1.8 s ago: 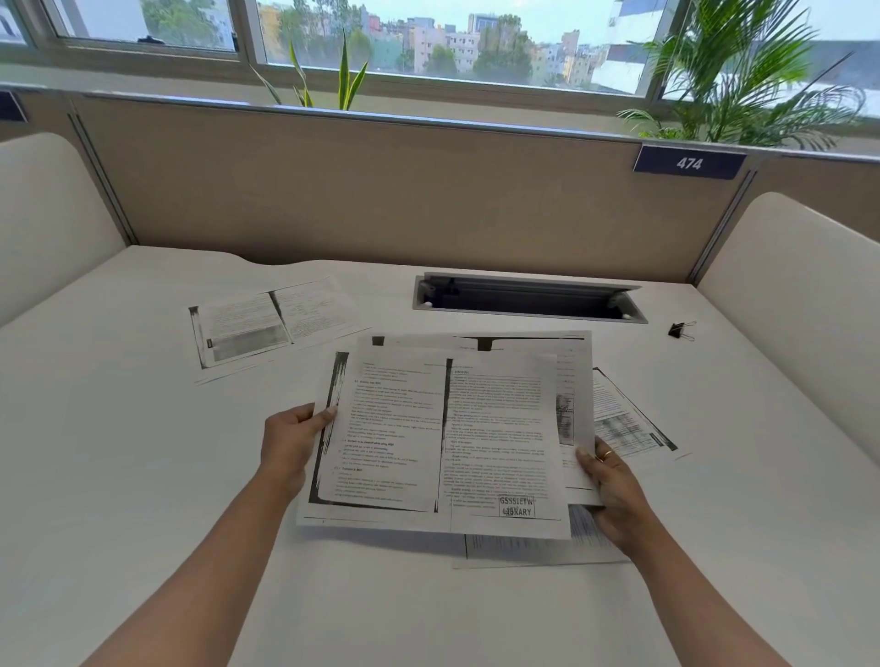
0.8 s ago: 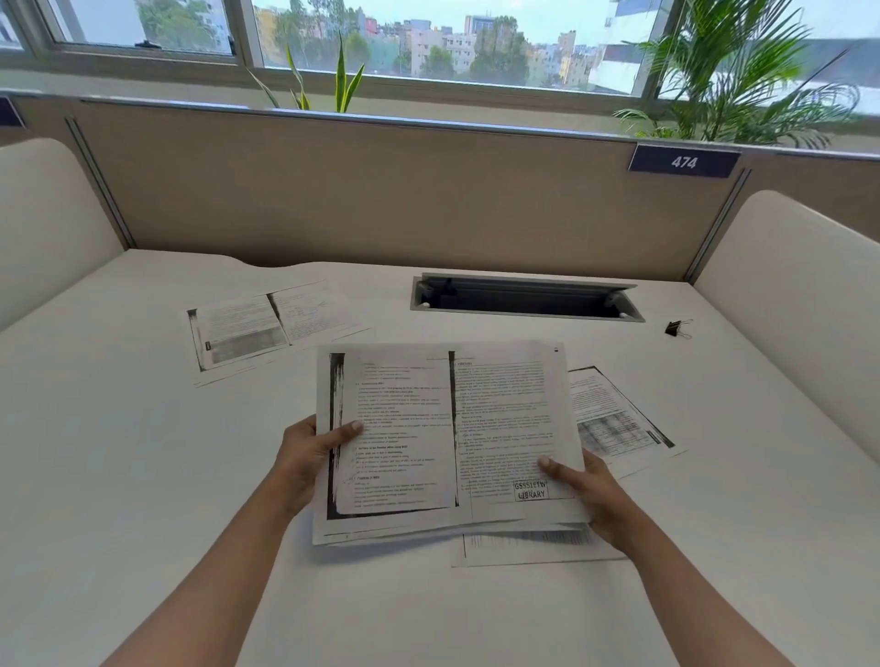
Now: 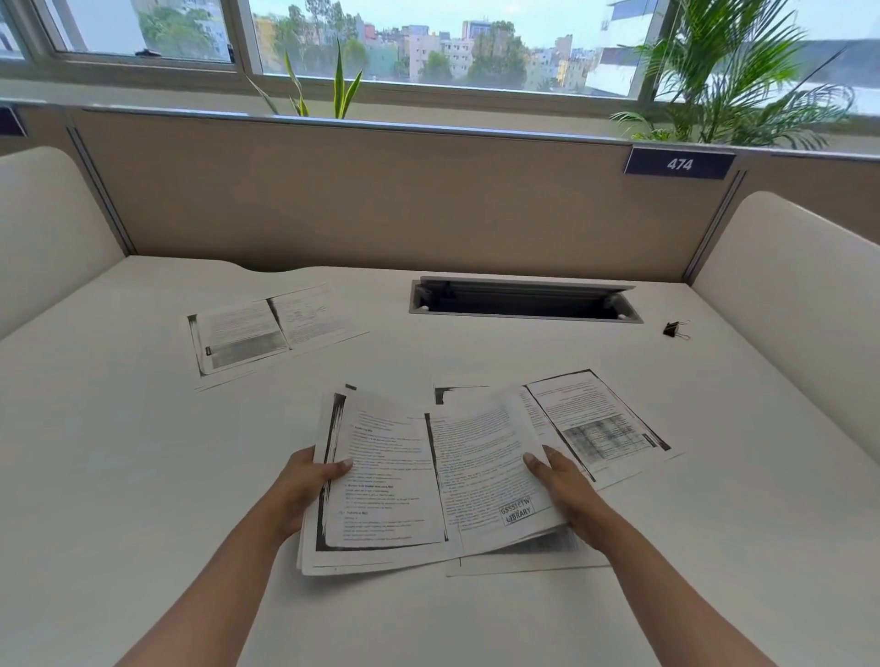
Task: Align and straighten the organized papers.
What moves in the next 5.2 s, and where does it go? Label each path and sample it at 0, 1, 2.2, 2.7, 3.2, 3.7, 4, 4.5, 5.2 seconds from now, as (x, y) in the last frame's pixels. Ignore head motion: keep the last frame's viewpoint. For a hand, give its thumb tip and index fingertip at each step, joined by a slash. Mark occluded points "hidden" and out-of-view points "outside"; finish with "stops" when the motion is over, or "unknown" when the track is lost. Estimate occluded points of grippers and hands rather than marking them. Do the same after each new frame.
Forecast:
stack of printed papers: (433, 474) (391, 464) (368, 476) (363, 478) (371, 475) (335, 451) (333, 445) (324, 435) (315, 488)
printed sheet with dark table: (564, 426) (545, 421) (466, 427) (474, 432) (472, 438) (470, 516) (455, 526) (442, 492) (451, 473)
left hand: (354, 464)/(357, 454) (308, 467)/(309, 455) (323, 468)/(325, 465) (326, 461)/(324, 461) (330, 461)/(327, 463) (336, 460)/(335, 463) (347, 491)/(342, 472) (333, 476)/(323, 461) (331, 456)/(328, 464)
right hand: (523, 454)/(512, 450) (526, 492)/(521, 454) (535, 483)/(507, 480) (558, 434)/(551, 462) (561, 460)/(550, 437) (566, 457)/(532, 448) (541, 449)/(526, 437) (544, 472)/(558, 478) (564, 453)/(549, 446)

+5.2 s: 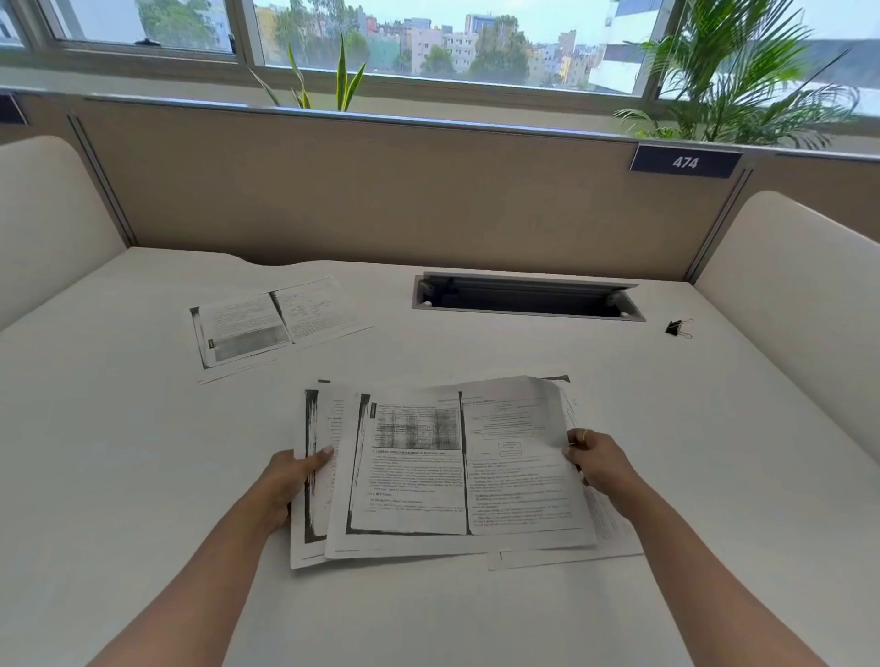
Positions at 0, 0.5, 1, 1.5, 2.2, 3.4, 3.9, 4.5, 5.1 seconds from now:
stack of printed papers: (319, 481) (430, 477) (414, 461) (424, 398) (430, 418) (429, 420) (416, 423) (398, 452) (404, 459)
printed sheet with dark table: (462, 468) (438, 466) (421, 457) (428, 395) (433, 415) (433, 419) (420, 422) (403, 447) (408, 452)
printed sheet with flowchart: (602, 516) (602, 516) (602, 516) (602, 516) (602, 516) (602, 516) (602, 516) (570, 480) (560, 480)
left hand: (335, 450)/(332, 458) (323, 421)/(347, 451) (326, 453)/(335, 449) (329, 409)/(327, 380) (338, 435)/(341, 396) (342, 416)/(342, 393) (330, 421)/(332, 404) (324, 445)/(317, 434) (331, 452)/(321, 446)
right hand: (567, 449)/(553, 442) (539, 445)/(529, 428) (524, 444)/(532, 425) (507, 428)/(504, 408) (502, 434)/(503, 410) (571, 337)/(536, 343) (551, 394)/(530, 399) (518, 477)/(541, 440) (567, 512)/(523, 473)

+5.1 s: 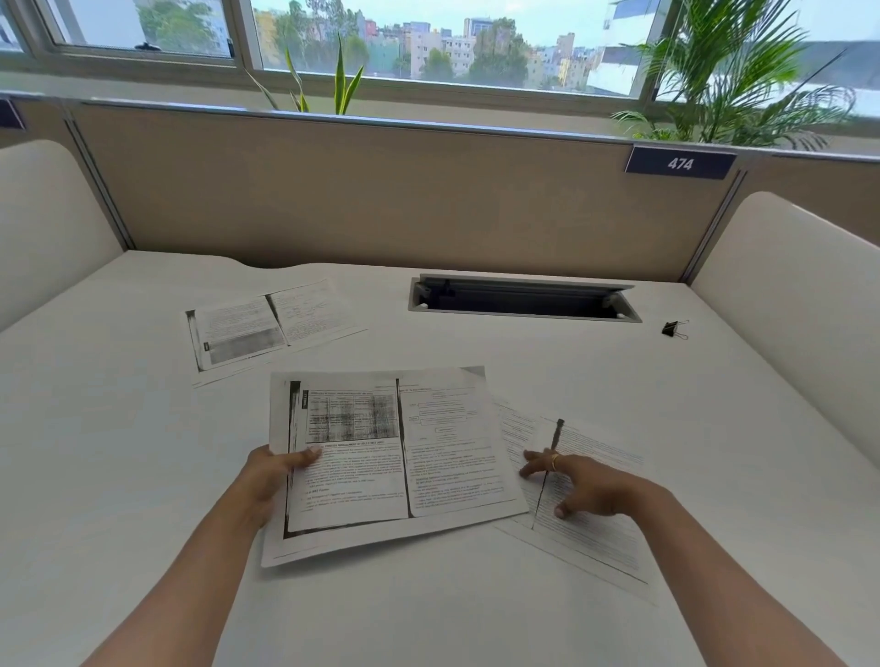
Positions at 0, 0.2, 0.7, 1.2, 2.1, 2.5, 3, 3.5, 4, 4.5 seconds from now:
stack of printed papers: (399, 461) (398, 465) (390, 471) (389, 470) (401, 476) (407, 481) (410, 557) (423, 492) (426, 485) (440, 418)
printed sheet with dark table: (403, 454) (402, 458) (392, 464) (392, 465) (404, 472) (411, 477) (409, 551) hidden hidden hidden
printed sheet with flowchart: (547, 481) (547, 481) (546, 475) (545, 475) (559, 381) (540, 325) (450, 455) (428, 474) (430, 473) (445, 416)
left hand: (325, 454)/(315, 448) (325, 460)/(314, 453) (317, 466)/(298, 463) (318, 467)/(295, 467) (327, 471)/(313, 470) (332, 474)/(321, 468) (335, 462)/(335, 480) (341, 448)/(340, 470) (342, 467)/(343, 466) (349, 413)/(355, 402)
right hand: (561, 514)/(517, 475) (584, 498)/(523, 495) (570, 478)/(561, 449) (579, 475)/(651, 463) (637, 391)/(643, 392) (626, 346)/(624, 342) (541, 433)/(533, 424) (514, 452)/(514, 426) (513, 454)/(525, 426) (526, 402)/(526, 398)

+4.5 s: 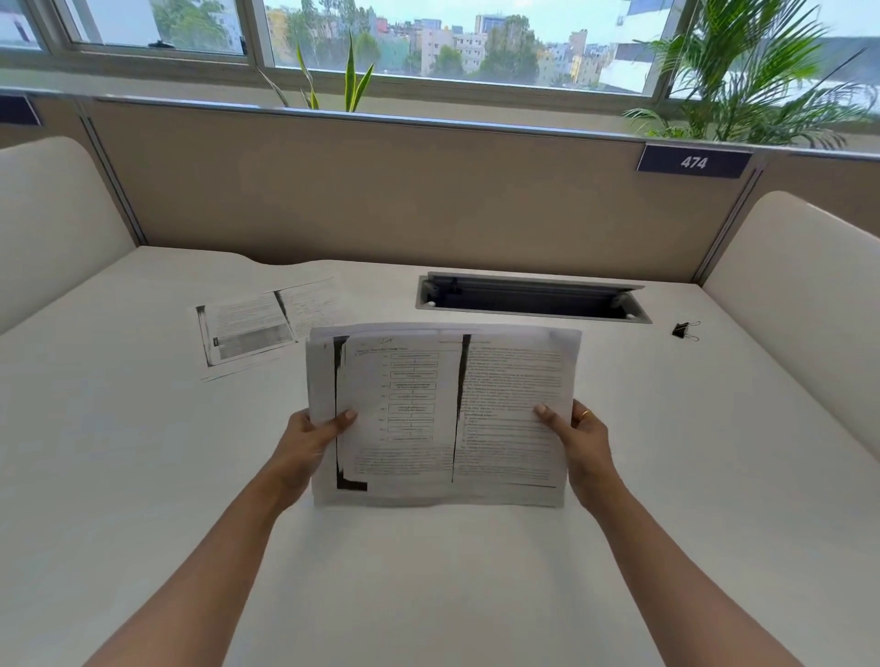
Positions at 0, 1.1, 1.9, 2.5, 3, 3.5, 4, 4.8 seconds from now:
left hand: (355, 410)/(361, 399) (348, 347)/(356, 340) (326, 317)/(356, 348) (350, 354)/(353, 346) (366, 359)/(372, 351) (370, 357)/(379, 360) (345, 341)/(382, 347) (351, 344)/(389, 349)
right hand: (533, 402)/(532, 398) (590, 357)/(561, 369) (588, 331)/(569, 369) (597, 346)/(567, 356) (383, 357)/(383, 322) (380, 335)/(377, 321) (390, 337)/(389, 326) (391, 351)/(396, 321)

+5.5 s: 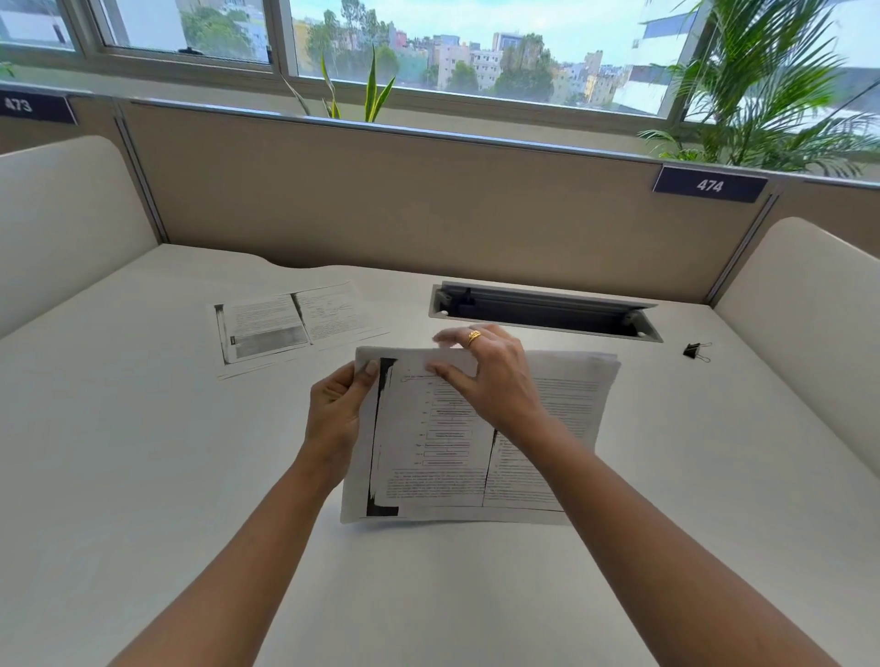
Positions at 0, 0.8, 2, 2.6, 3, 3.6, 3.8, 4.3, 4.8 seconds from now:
stack of printed papers: (474, 437) (454, 443) (432, 441) (430, 433) (444, 427) (493, 477) (498, 495) (503, 506) (503, 506)
printed sheet with flowchart: (474, 437) (460, 443) (434, 438) (431, 430) (447, 422) (495, 473) (501, 491) (506, 502) (505, 502)
printed sheet with gray box: (298, 325) (298, 325) (298, 325) (305, 321) (337, 338) (394, 381) (410, 395) (411, 403) (413, 402)
left hand: (377, 362)/(397, 362) (340, 354)/(364, 354) (276, 365)/(284, 361) (295, 360)/(289, 346) (319, 385)/(318, 368) (365, 434)/(367, 418) (367, 452)/(379, 430) (345, 429)/(303, 423) (356, 446)/(302, 424)
right hand: (426, 363)/(434, 335) (550, 414)/(541, 425) (504, 412)/(509, 401) (499, 400)/(504, 390) (510, 410)/(516, 398) (575, 457)/(579, 444) (588, 473)/(587, 459) (591, 487)/(595, 468) (590, 485)/(593, 467)

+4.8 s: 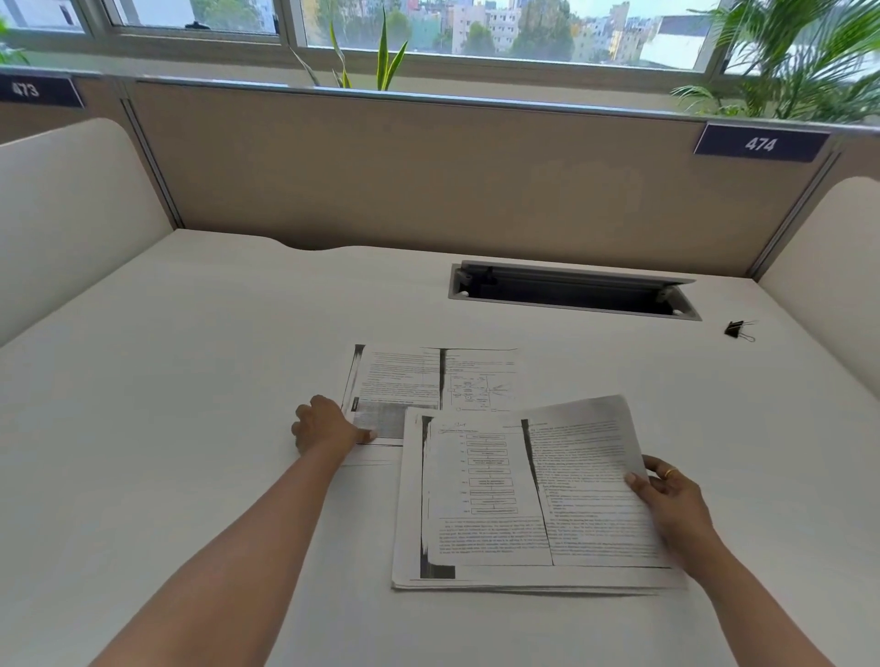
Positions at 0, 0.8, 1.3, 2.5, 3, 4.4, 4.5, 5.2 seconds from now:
stack of printed papers: (531, 498) (531, 492) (533, 485) (542, 527) (543, 530) (542, 530) (542, 530) (536, 508)
printed sheet with flowchart: (533, 494) (536, 488) (537, 479) (549, 528) (549, 530) (549, 529) (549, 528) (639, 454)
printed sheet with gray box: (435, 391) (402, 360) (396, 327) (513, 438) (510, 440) (510, 438) (511, 438) (617, 374)
printed sheet with labeled tables: hidden (389, 417) (389, 417) (389, 417) (387, 390) (331, 322) (320, 324) (495, 426)
left hand: (377, 436)/(321, 413) (325, 382)/(319, 399) (325, 367)/(323, 364) (438, 460)/(436, 425) (384, 432)/(329, 394) (280, 379)/(280, 374) (279, 386)/(283, 385) (393, 415)/(392, 407)

